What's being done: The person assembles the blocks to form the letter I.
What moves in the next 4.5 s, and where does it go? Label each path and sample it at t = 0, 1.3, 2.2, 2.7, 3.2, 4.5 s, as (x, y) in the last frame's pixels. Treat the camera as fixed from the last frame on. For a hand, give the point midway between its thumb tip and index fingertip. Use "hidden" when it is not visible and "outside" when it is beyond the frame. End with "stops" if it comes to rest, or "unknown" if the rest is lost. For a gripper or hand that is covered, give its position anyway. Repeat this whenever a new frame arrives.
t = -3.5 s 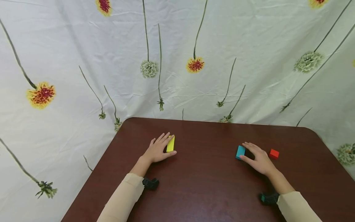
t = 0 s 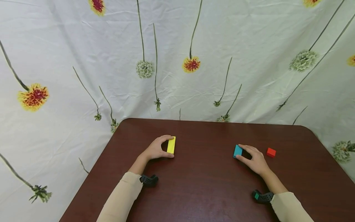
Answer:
yellow rectangular block: (171, 145) (178, 148) (184, 151) (190, 153) (195, 155) (204, 165)
left hand: (167, 146) (173, 150) (181, 152) (186, 154) (191, 157) (201, 167)

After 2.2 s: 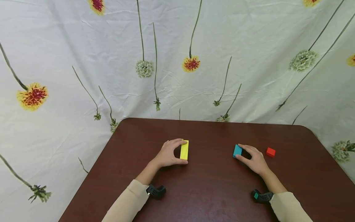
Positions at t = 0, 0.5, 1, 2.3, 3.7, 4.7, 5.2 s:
yellow rectangular block: (184, 150) (189, 153) (194, 155) (204, 165) (209, 167) stops
left hand: (181, 152) (186, 154) (191, 157) (200, 166) (205, 168) (206, 166) (204, 163)

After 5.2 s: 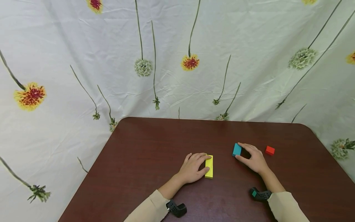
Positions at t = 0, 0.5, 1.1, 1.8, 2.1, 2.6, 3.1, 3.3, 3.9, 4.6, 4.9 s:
blue rectangular block: (237, 150) (237, 150) (237, 150) (236, 152) (236, 153) (233, 156) (230, 159) (228, 161) (222, 167) (214, 177) (212, 182)
right hand: (230, 149) (230, 149) (230, 149) (230, 151) (229, 153) (226, 155) (222, 158) (221, 160) (215, 167) (206, 176) (204, 181)

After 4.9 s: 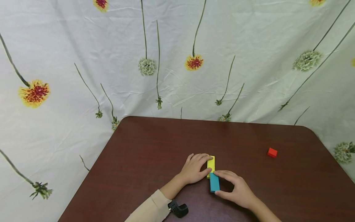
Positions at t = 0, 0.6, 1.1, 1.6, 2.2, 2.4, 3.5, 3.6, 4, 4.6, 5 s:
blue rectangular block: (215, 183) (212, 190) (212, 192) (211, 192) (211, 188) stops
right hand: (206, 181) (204, 188) (204, 190) (203, 191) (202, 187) stops

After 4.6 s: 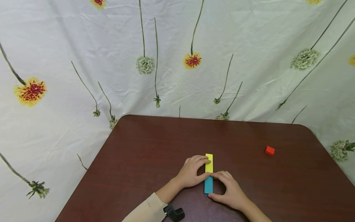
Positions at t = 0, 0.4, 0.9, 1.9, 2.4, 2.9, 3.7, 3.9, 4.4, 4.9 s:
right hand: (200, 184) (201, 184) (201, 183) (201, 183) (201, 183) (207, 176) (231, 160) (235, 158) (244, 154) (254, 150)

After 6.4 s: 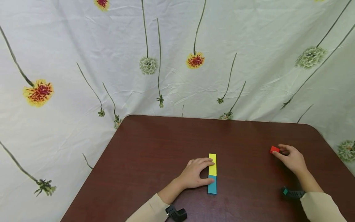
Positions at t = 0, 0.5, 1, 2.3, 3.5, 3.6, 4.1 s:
small red block: (275, 150) (274, 150) (274, 149) (258, 144) (240, 143) (239, 143) (233, 143)
right hand: (268, 149) (267, 150) (266, 149) (250, 144) (233, 143) (232, 143) (226, 143)

